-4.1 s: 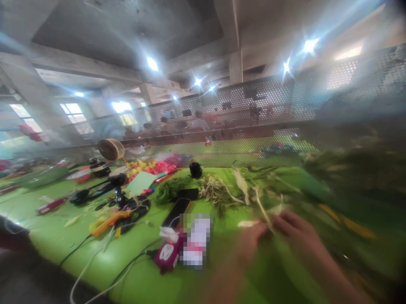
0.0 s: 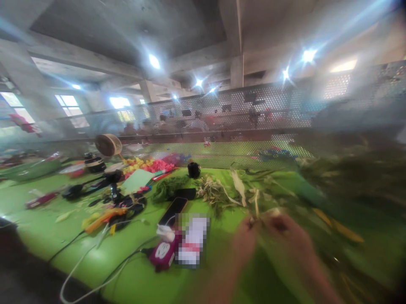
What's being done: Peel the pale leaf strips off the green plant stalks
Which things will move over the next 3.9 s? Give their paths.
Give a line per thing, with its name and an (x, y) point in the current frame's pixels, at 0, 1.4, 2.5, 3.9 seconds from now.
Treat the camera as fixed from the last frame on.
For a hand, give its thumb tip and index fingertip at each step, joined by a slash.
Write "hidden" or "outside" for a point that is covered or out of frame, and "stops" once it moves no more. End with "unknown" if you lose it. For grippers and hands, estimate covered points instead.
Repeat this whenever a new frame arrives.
plant stalk with pale leaf strips: (259, 218) (264, 223) (258, 229) (261, 224)
left hand: (264, 221)/(263, 224) (274, 234)/(271, 231) (264, 230)/(263, 235) (268, 240)/(271, 240)
right hand: (267, 222)/(267, 220) (266, 223)/(265, 218) (263, 235)/(262, 235) (266, 231)/(266, 232)

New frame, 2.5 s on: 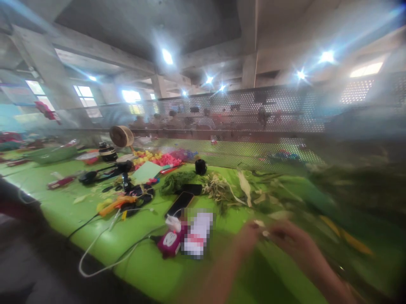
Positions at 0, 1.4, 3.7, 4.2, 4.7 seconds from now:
plant stalk with pale leaf strips: (264, 230) (267, 225) (256, 217) (250, 218) (261, 222)
left hand: (270, 231)/(268, 236) (273, 241)/(276, 241) (259, 214)/(260, 217) (253, 207)/(251, 215) (264, 220)/(262, 227)
right hand: (269, 235)/(267, 235) (272, 232)/(271, 233) (259, 236)/(254, 230) (261, 239)/(260, 245) (274, 225)/(276, 230)

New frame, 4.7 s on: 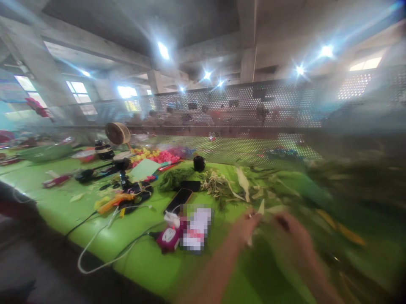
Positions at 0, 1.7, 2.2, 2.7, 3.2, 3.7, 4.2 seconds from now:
plant stalk with pale leaf strips: (259, 216) (278, 220) (268, 216) (272, 220) (267, 219) (269, 212) (271, 214)
left hand: (262, 214)/(259, 221) (284, 246)/(287, 257) (267, 217)/(274, 223) (275, 220)/(275, 214) (261, 209)/(263, 215) (263, 215)/(267, 216) (266, 212)/(267, 215)
right hand: (272, 220)/(273, 224) (279, 216)/(278, 218) (275, 214)/(274, 219) (278, 215)/(275, 223) (277, 213)/(277, 222) (281, 214)/(276, 212) (274, 215)/(271, 218)

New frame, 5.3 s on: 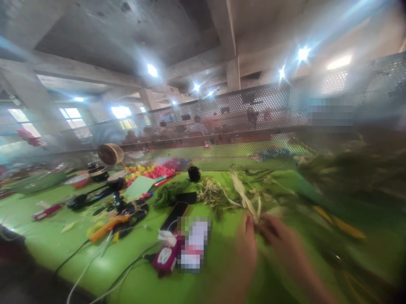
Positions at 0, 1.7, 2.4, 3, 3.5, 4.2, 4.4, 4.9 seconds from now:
plant stalk with pale leaf strips: (257, 220) (272, 225) (267, 225) (260, 221) (261, 222) (263, 223) (262, 221) (260, 226)
left hand: (252, 216)/(255, 219) (283, 241)/(277, 242) (269, 225)/(269, 233) (259, 217)/(261, 223) (263, 224)/(262, 224) (264, 232)/(264, 225) (262, 226)/(261, 222) (266, 230)/(268, 225)
right hand: (260, 225)/(257, 220) (271, 218)/(273, 225) (269, 221)/(273, 229) (264, 223)/(266, 232) (266, 223)/(269, 229) (265, 222)/(266, 227) (266, 220)/(265, 222) (271, 238)/(271, 241)

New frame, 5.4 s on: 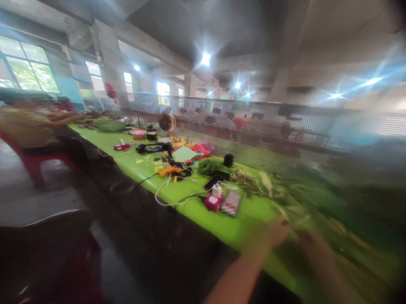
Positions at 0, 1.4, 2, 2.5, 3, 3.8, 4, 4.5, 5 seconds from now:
plant stalk with pale leaf strips: (289, 222) (295, 230) (297, 231) (292, 225) (295, 229) (281, 217) (281, 219) (296, 227) (287, 227)
left hand: (295, 228)/(295, 228) (297, 234)/(301, 232) (298, 237)/(301, 236) (294, 227)/(296, 228) (298, 237)/(299, 236) (288, 221)/(287, 225) (288, 223)/(287, 225) (301, 235)/(299, 233) (286, 227)/(288, 228)
right hand: (298, 231)/(297, 234) (301, 231)/(302, 233) (308, 230)/(311, 238) (297, 230)/(298, 235) (300, 230)/(302, 236) (288, 236)/(278, 226) (287, 235)/(281, 230) (303, 231)/(302, 232) (294, 235)/(294, 228)

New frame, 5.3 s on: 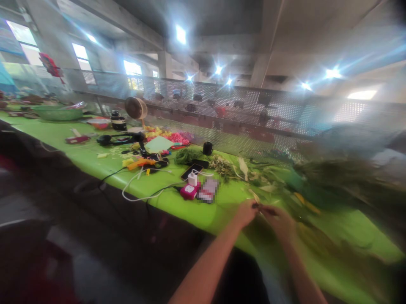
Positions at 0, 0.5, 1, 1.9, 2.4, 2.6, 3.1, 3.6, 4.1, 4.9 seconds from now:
plant stalk with pale leaf strips: (259, 205) (261, 206) (263, 207) (264, 206) (265, 206) (266, 204) (261, 204) (270, 208) (267, 206) (264, 211)
left hand: (260, 209)/(262, 209) (260, 211)/(264, 212) (265, 209)/(266, 211) (264, 208)/(264, 212) (268, 210)/(263, 206) (270, 212)/(265, 207) (259, 206)/(259, 207) (266, 217)/(268, 213) (265, 209)/(266, 210) (266, 215)/(265, 216)
right hand: (263, 210)/(261, 208) (264, 210)/(264, 209) (269, 207)/(269, 207) (266, 207)/(266, 210) (269, 206)/(270, 211) (268, 206)/(271, 211) (268, 208)/(267, 207) (270, 206)/(270, 206) (269, 207)/(273, 202) (267, 210)/(267, 210)

